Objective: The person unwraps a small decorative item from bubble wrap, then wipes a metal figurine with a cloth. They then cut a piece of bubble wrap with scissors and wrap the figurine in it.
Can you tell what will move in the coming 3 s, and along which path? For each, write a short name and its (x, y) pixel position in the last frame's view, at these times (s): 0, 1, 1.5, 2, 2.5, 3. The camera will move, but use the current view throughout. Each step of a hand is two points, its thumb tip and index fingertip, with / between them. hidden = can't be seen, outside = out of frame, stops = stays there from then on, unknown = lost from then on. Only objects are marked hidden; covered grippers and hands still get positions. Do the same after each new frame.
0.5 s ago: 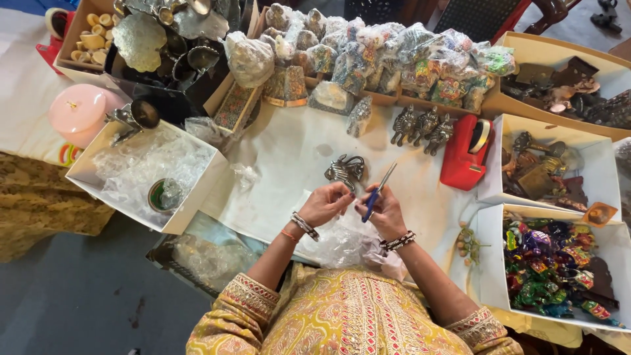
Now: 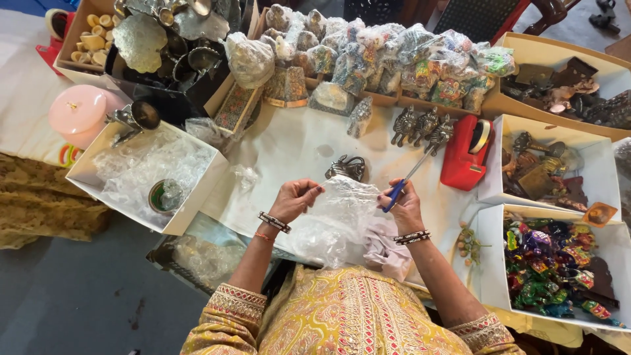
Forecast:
blue-handled scissors: (404, 184) (429, 176) (413, 192) (412, 217) stops
clear bubble wrap sheet: (335, 219) (340, 211) (316, 214) (294, 186) (310, 208) (349, 220)
left hand: (318, 189)/(322, 193) (300, 208)/(300, 205) (277, 186)/(279, 185) (287, 182)/(292, 175) (346, 228)/(353, 201) (252, 187)/(254, 166)
right hand: (380, 197)/(390, 183) (404, 185)/(417, 175) (403, 207)/(417, 196) (415, 236)/(423, 223) (364, 215)/(362, 211) (401, 225)/(399, 222)

